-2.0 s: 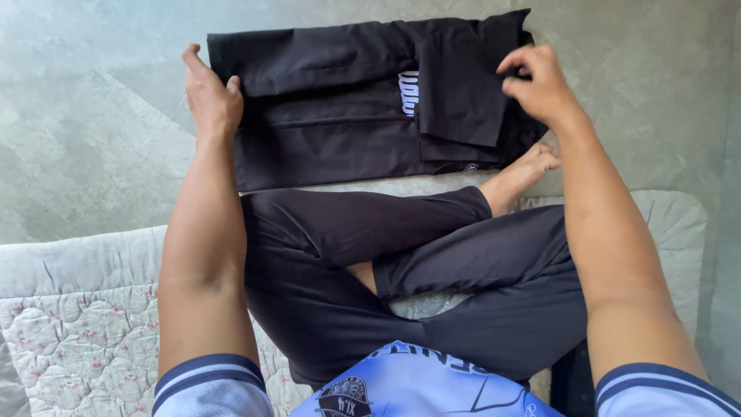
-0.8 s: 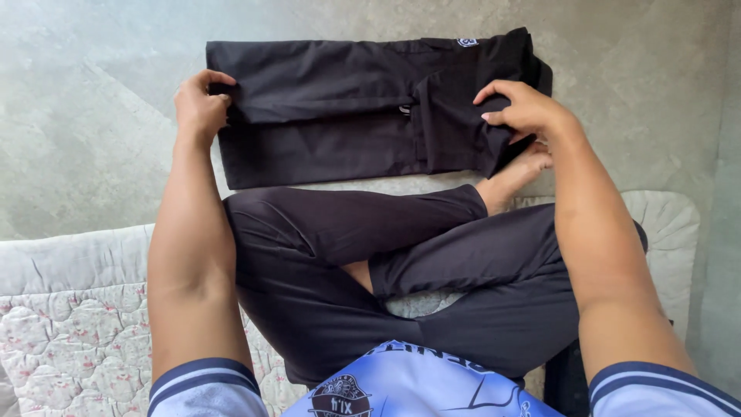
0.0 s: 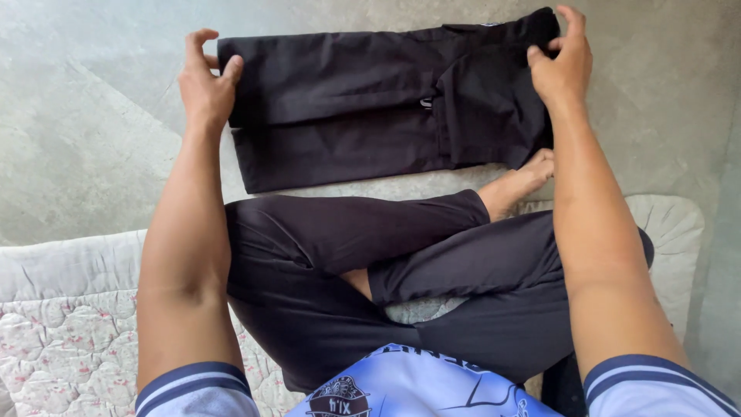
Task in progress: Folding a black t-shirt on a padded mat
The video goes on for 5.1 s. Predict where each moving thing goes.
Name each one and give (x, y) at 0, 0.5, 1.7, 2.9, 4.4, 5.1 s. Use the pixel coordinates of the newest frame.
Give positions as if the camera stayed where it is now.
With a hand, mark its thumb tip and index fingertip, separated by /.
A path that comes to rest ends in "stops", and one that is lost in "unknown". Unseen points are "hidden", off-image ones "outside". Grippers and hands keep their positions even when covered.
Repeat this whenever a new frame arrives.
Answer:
black t-shirt: (388, 104) (393, 108) (404, 115) (401, 111) (400, 122) (423, 112)
left hand: (236, 64)/(219, 42) (237, 67)/(236, 48) (314, 99)/(287, 43) (245, 52)/(231, 25) (344, 116)/(322, 47) (323, 78)/(276, 33)
right hand: (532, 52)/(554, 9) (534, 55)/(532, 35) (485, 75)/(515, 36) (543, 37)/(544, 4) (442, 108)/(455, 54) (459, 86)/(469, 42)

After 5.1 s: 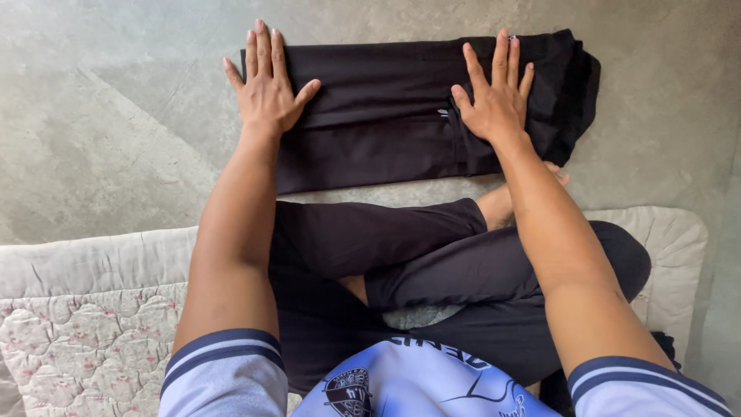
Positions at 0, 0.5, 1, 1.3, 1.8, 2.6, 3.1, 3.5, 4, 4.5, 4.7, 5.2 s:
black t-shirt: (419, 112) (405, 112) (411, 110) (416, 115) (371, 117) (370, 125) (366, 119) (363, 116) (360, 111) stops
left hand: (319, 77)/(273, 31) (477, 101)/(457, 42) (394, 86)/(376, 42) (310, 80)/(273, 41) (255, 78)/(194, 49) (408, 155)/(429, 145) (420, 144)/(422, 134) (407, 103)/(402, 101) (412, 107)/(405, 89) (413, 90)/(411, 80) (413, 79)/(411, 73) (406, 68)/(406, 53)
right hand: (456, 87)/(466, 43) (448, 82)/(462, 41) (449, 87)/(464, 45) (451, 89)/(466, 47) (439, 99)/(446, 51) (517, 174)/(503, 129) (498, 151)/(486, 143) (481, 134)/(488, 128) (493, 109)/(495, 110) (491, 104)/(496, 103) (492, 93)/(498, 88) (501, 71)/(506, 67)

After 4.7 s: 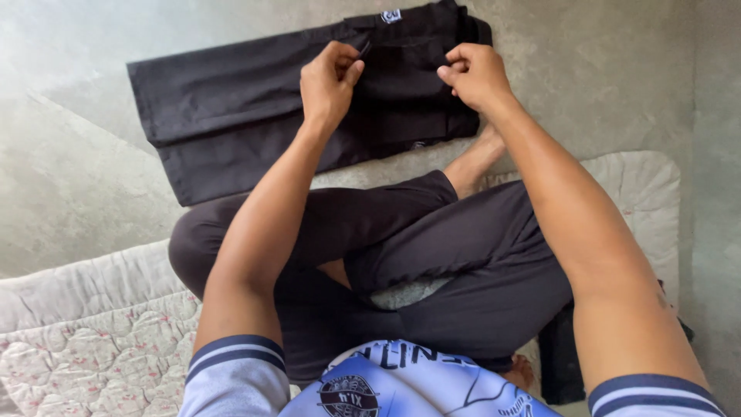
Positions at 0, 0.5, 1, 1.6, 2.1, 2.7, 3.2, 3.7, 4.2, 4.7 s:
left hand: (361, 65)/(357, 59) (352, 56)/(348, 40) (360, 66)/(354, 40) (364, 77)/(361, 39) (363, 80)/(358, 36) (365, 75)/(358, 39) (369, 77)/(367, 33) (377, 89)/(371, 42) (379, 86)/(369, 26) (363, 59)/(335, 8)
right hand: (443, 67)/(448, 62) (448, 45)/(452, 40) (442, 56)/(435, 37) (438, 64)/(436, 31) (437, 61)/(439, 16) (425, 67)/(442, 21) (395, 86)/(408, 39) (389, 86)/(404, 38) (438, 21)/outside outside

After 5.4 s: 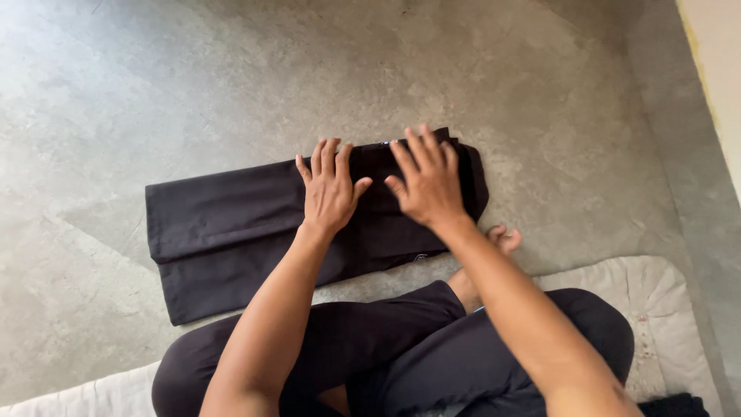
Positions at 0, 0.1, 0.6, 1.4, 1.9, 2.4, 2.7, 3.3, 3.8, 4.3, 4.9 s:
black t-shirt: (318, 222) (317, 223) (322, 221) (323, 220) (321, 220) (325, 224) (343, 221) (390, 206) (407, 201) (433, 189) (430, 192)
left hand: (373, 180)/(350, 147) (384, 188)/(364, 151) (388, 197)/(368, 154) (387, 196)/(368, 153) (386, 196)/(368, 153) (385, 198)/(362, 154) (375, 205)/(346, 160) (338, 219)/(299, 174) (308, 217)/(273, 190) (293, 210)/(263, 197) (292, 219)/(263, 216)
right hand: (385, 177)/(392, 143) (381, 188)/(390, 151) (383, 190)/(404, 146) (395, 165)/(424, 135) (389, 176)/(413, 141) (382, 195)/(391, 154) (392, 198)/(398, 159) (407, 198)/(415, 161) (411, 200)/(426, 161) (433, 186)/(431, 168) (407, 196)/(407, 175)

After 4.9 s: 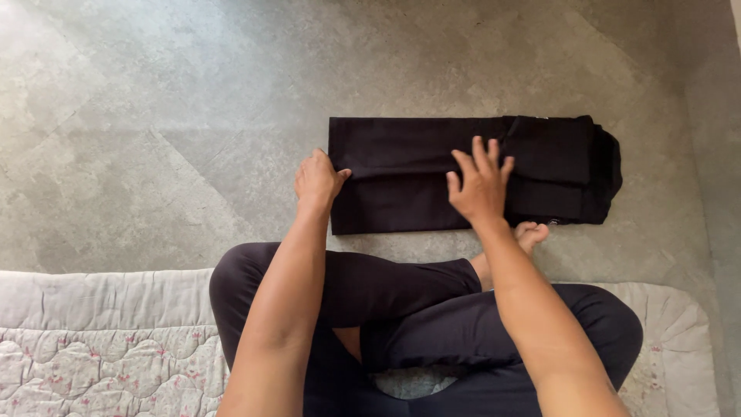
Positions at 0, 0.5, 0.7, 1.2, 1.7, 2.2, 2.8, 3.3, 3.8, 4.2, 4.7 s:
black t-shirt: (472, 174) (484, 175) (484, 174) (483, 171) (481, 173) (481, 173) (481, 175) (486, 173) stops
left hand: (347, 173)/(323, 165) (358, 178)/(339, 171) (358, 177)/(340, 169) (363, 171)/(339, 169) (360, 166)/(335, 166) (359, 171)/(344, 161) (364, 176)/(355, 156) (388, 154)/(392, 163) (383, 194)/(380, 197) (364, 189)/(347, 186) (369, 181)/(362, 176)
right hand: (450, 174)/(455, 156) (433, 184)/(430, 167) (420, 178)/(419, 163) (387, 187)/(391, 167) (383, 189)/(385, 171) (386, 187)/(387, 171) (376, 183)/(375, 172) (392, 173)/(392, 176) (400, 176)/(403, 172) (403, 173)/(405, 168) (409, 170)/(411, 165)

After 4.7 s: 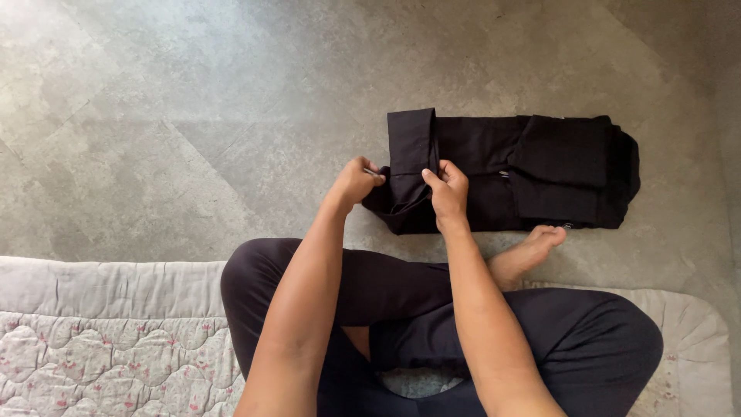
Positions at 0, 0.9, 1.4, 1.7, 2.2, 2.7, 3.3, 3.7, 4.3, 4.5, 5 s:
left hand: (382, 179)/(374, 173) (388, 157)/(390, 156) (411, 176)/(406, 162) (416, 170)/(410, 160) (419, 172)/(415, 158) (388, 149)/(386, 138) (397, 185)/(380, 164) (399, 223)/(384, 173) (405, 228)/(384, 178) stops
right hand: (423, 169)/(425, 164) (427, 166)/(436, 160) (409, 205)/(416, 194) (423, 214)/(434, 205) (430, 210)/(445, 199) (430, 197)/(445, 194) (421, 207)/(437, 202) (421, 207)/(430, 200) (427, 199)/(437, 189) (428, 201)/(446, 183) (438, 186)/(440, 170)

